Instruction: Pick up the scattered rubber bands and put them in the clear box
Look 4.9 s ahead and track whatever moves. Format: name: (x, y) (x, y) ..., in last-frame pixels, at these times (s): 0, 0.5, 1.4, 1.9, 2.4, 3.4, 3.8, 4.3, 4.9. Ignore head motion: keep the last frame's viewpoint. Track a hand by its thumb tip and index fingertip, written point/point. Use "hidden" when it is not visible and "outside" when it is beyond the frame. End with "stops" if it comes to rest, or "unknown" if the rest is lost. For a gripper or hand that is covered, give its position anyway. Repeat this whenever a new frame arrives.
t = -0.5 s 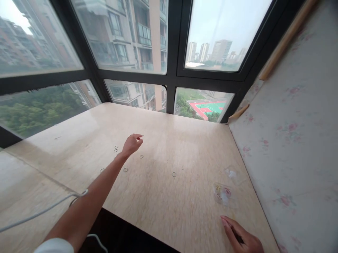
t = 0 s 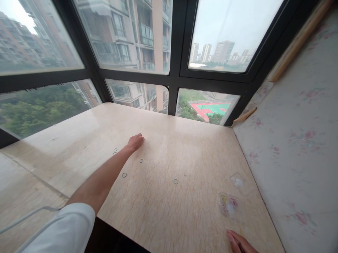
small rubber band: (143, 138) (160, 146) (233, 200) hidden hidden hidden hidden hidden hidden
dark rubber band: (176, 181) (176, 181) (176, 181) (176, 181) (174, 182) (241, 210) hidden hidden hidden
dark rubber band: (124, 175) (124, 175) (124, 175) (124, 175) (124, 175) (124, 175) (124, 175) (126, 176) (140, 177)
left hand: (144, 140)/(143, 143) (158, 145)/(159, 145) (224, 201)/(233, 204) (173, 205)/(180, 202) (165, 201)/(171, 200) (168, 203)/(172, 202) (151, 190)/(153, 186) (125, 176)/(125, 179) (140, 178)/(139, 180)

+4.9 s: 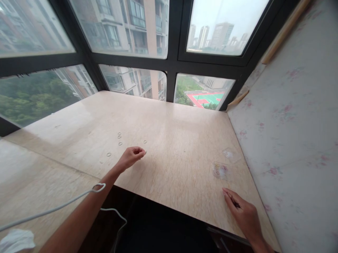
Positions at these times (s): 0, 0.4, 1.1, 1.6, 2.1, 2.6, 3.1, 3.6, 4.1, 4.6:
dark rubber band: (146, 153) (192, 158) (230, 171) hidden hidden hidden hidden hidden hidden hidden
small rubber band: (145, 141) (145, 141) (145, 141) (145, 141) (145, 141) (149, 145) (150, 147) (159, 150) (224, 171) (229, 175)
left hand: (146, 153)/(145, 155) (192, 157)/(190, 161) (228, 171)/(227, 174) (179, 167)/(180, 169) (163, 166)/(166, 169) (163, 167)/(166, 170) (163, 166)/(166, 168) (163, 165)/(165, 168) stops
right hand: (226, 196)/(222, 191) (229, 192)/(224, 188) (233, 190)/(227, 187) (223, 185)/(220, 183) (148, 145)/(149, 140) (149, 145)/(153, 146) (153, 148)/(154, 146) (160, 150)/(161, 151) (224, 170)/(225, 172) (232, 176)/(229, 178)

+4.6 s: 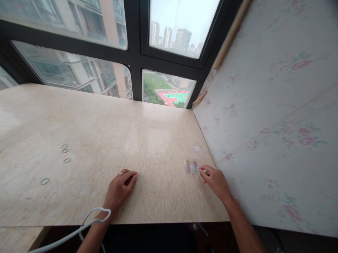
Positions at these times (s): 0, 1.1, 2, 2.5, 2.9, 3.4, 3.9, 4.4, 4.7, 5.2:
dark rubber band: (45, 181) (42, 184) (87, 178) (186, 163) (199, 165) hidden hidden hidden hidden hidden
dark rubber band: (67, 160) (67, 160) (67, 160) (67, 160) (67, 160) (67, 160) (67, 160) (60, 160) (72, 166) (137, 161)
left hand: (136, 175)/(137, 176) (46, 183)/(42, 179) (82, 170)/(83, 178) (185, 163)/(186, 165) (198, 163)/(202, 164) (151, 172)/(153, 171) (126, 182)/(132, 181) (126, 186)/(123, 191) (125, 184)/(128, 184) (126, 182)/(131, 181)

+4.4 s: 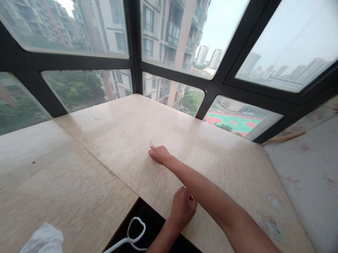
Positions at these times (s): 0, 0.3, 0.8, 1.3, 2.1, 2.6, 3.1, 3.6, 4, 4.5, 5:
dark rubber band: (150, 149) (155, 156) (206, 179) (302, 238) hidden hidden hidden hidden hidden hidden hidden
dark rubber band: (151, 144) (151, 144) (151, 144) (151, 144) (151, 144) (151, 146) (171, 153) (239, 193) (290, 230) hidden hidden
left hand: (192, 198)/(191, 202) (194, 196)/(197, 198) (196, 194)/(199, 196) (201, 196)/(198, 195) (155, 147)/(154, 144) (151, 147)/(150, 148) (174, 155)/(171, 155) (246, 197)/(239, 195) (292, 229)/(295, 235) (224, 192)/(224, 193) (188, 185)/(191, 185)
right hand: (154, 153)/(153, 156) (159, 156)/(159, 159) (209, 181)/(208, 182) (311, 244)/(305, 240) outside unknown

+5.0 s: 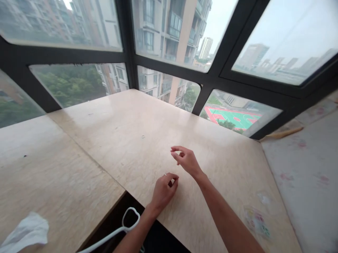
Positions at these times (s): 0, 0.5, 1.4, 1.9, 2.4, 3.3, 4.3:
dark rubber band: (143, 137) (143, 138) (173, 151) (278, 220) hidden hidden hidden
clear plastic box lid: (265, 200) (265, 200) (265, 200) (265, 200) (265, 200) (336, 242) outside
left hand: (176, 180)/(179, 180) (175, 180)/(178, 178) (176, 180)/(178, 179) (180, 181)/(177, 179) (181, 181)/(176, 178) (188, 182)/(183, 179) outside
right hand: (173, 153)/(171, 149) (145, 139)/(141, 137) (174, 156)/(171, 151) (285, 227)/(283, 224) (287, 233)/(277, 219) outside/(311, 216) (292, 241)/(259, 239)

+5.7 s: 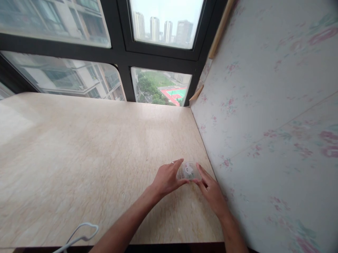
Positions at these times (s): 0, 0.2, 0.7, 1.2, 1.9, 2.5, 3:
clear plastic box lid: (189, 170) (188, 170) (186, 170) (186, 171) (185, 170) (183, 172) (181, 174)
left hand: (190, 182)/(183, 160) (188, 182)/(182, 161) (187, 182)/(183, 163) (186, 181)/(182, 166) (186, 181)/(183, 165) (184, 186)/(179, 160) (126, 200)/(131, 195)
right hand: (195, 178)/(197, 163) (194, 179)/(195, 164) (194, 178)/(193, 164) (193, 179)/(192, 165) (193, 178)/(190, 167) (191, 181)/(194, 166) (137, 202)/(138, 208)

